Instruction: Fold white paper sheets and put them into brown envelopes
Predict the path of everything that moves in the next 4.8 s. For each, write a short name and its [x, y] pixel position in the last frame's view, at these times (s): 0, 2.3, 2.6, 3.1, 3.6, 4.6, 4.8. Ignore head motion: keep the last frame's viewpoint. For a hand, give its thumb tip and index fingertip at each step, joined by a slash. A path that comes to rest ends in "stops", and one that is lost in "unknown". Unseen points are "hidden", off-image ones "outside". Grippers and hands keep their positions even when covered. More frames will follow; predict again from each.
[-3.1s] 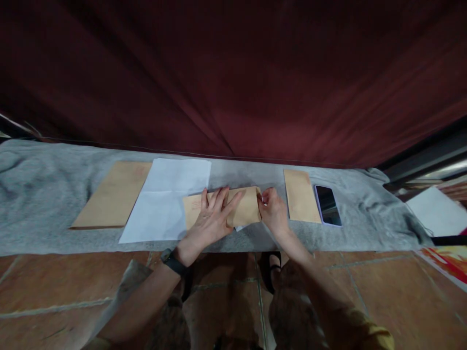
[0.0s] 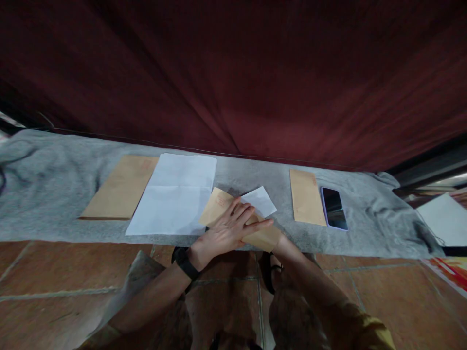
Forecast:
small brown envelope: [241, 220] [237, 211] [237, 210] [226, 207] [226, 210] [222, 205] [220, 204]
left hand: [245, 238]/[270, 220] [241, 228]/[253, 199] [239, 227]/[254, 200] [234, 221]/[239, 191] [238, 227]/[240, 192] [233, 220]/[234, 186] [231, 219]/[231, 184]

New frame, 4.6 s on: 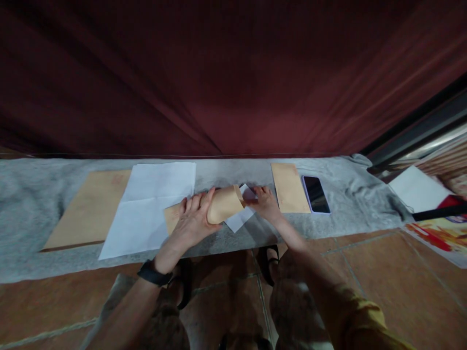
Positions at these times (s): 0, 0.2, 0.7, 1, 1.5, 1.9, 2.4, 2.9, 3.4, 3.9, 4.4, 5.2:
folded white paper: [241, 209] [240, 209] [248, 201] [260, 186] [253, 192] [251, 196] [249, 195] [246, 197] [246, 199] [243, 196] hidden hidden
right hand: [248, 202]/[251, 191] [249, 202]/[251, 191] [259, 196]/[260, 196] [274, 185]/[274, 185] [269, 188]/[270, 190] [269, 190]/[265, 191] [266, 193]/[265, 196] [258, 196]/[256, 200] [254, 199]/[250, 206] [249, 203]/[243, 202] [249, 204]/[242, 206] [243, 200]/[244, 197]

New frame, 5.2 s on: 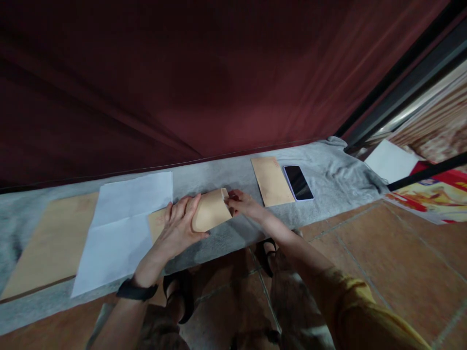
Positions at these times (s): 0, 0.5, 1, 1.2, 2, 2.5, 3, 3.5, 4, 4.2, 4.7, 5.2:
small brown envelope: [191, 215] [192, 214] [193, 212] [197, 204] [189, 193] [192, 193] [194, 192] [201, 194] [210, 198] stops
left hand: [206, 231]/[198, 195] [207, 231]/[200, 195] [207, 230]/[202, 197] [207, 220]/[197, 193] [207, 211]/[204, 209] [204, 212]/[202, 206] [207, 214]/[201, 207] [205, 217]/[200, 206] [201, 221]/[199, 207] [204, 223]/[209, 210] [232, 234]/[227, 217] [237, 246]/[224, 226]
right hand: [225, 203]/[226, 199] [225, 209]/[226, 206] [230, 209]/[229, 209] [231, 206]/[229, 204] [220, 205]/[220, 200] [223, 204]/[225, 204] [223, 206]/[225, 206] [225, 206]/[225, 202] [229, 214]/[227, 212] [230, 214]/[228, 211] [219, 211]/[213, 205] [212, 230]/[205, 214]

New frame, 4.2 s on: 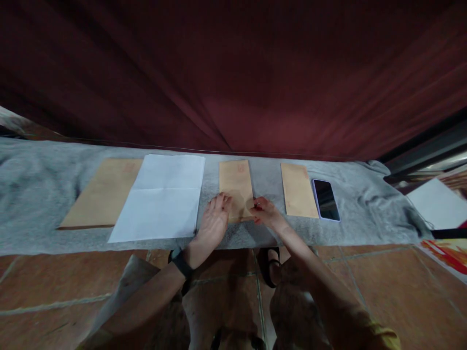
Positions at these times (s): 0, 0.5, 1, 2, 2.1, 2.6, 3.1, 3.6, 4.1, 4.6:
left hand: [226, 212]/[233, 201] [249, 231]/[248, 213] [252, 244]/[243, 220] [243, 248]/[234, 217] [241, 247]/[231, 217] [241, 240]/[231, 215] [243, 241]/[232, 217] [241, 239]/[233, 217] [233, 233]/[232, 216] [229, 228]/[231, 216]
right hand: [251, 211]/[250, 207] [244, 205]/[238, 198] [233, 221]/[228, 204] [241, 226]/[241, 204] [244, 224]/[243, 203] [227, 215]/[219, 205] [223, 196]/[219, 186] [225, 179]/[225, 169] [239, 193]/[237, 179] [241, 201]/[241, 186]

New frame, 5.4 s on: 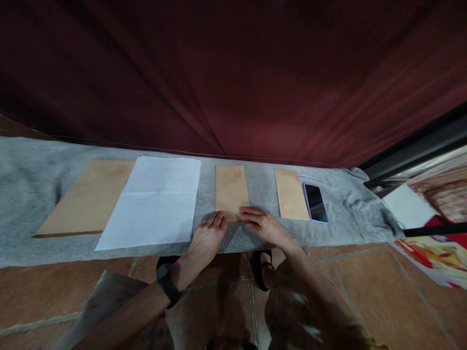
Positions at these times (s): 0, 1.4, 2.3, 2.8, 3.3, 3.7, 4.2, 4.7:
left hand: [219, 227]/[226, 221] [217, 225]/[226, 220] [241, 242]/[236, 219] [237, 244]/[236, 224] [240, 247]/[230, 221] [238, 247]/[225, 221] [233, 245]/[222, 221] [226, 238]/[223, 221]
right hand: [247, 225]/[238, 217] [248, 217]/[245, 218] [249, 217]/[246, 217] [226, 237]/[221, 218] [233, 241]/[231, 218] [241, 240]/[241, 216] [235, 239]/[237, 212] [231, 243]/[231, 218]

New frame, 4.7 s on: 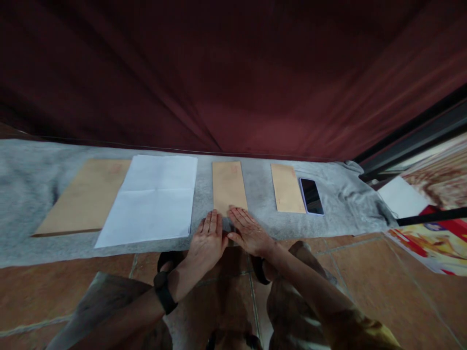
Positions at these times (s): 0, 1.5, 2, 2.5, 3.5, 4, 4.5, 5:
small brown envelope: [229, 188] [229, 187] [230, 188] [235, 174] [230, 190] [234, 199] [234, 202] [235, 204]
left hand: [224, 233]/[220, 217] [216, 221]/[225, 215] [218, 218]/[225, 216] [222, 203]/[216, 193] [225, 212]/[219, 205] [224, 219]/[221, 208] [225, 221]/[218, 213] [224, 223]/[215, 215]
right hand: [229, 237]/[228, 213] [237, 219]/[233, 212] [236, 217]/[232, 210] [253, 197]/[249, 196] [241, 212]/[246, 210] [248, 207]/[246, 195] [223, 215]/[217, 206] [229, 193]/[225, 186]

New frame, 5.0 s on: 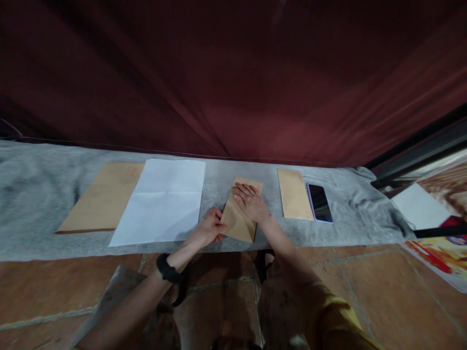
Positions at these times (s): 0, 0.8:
small brown envelope: [242, 208] [237, 199]

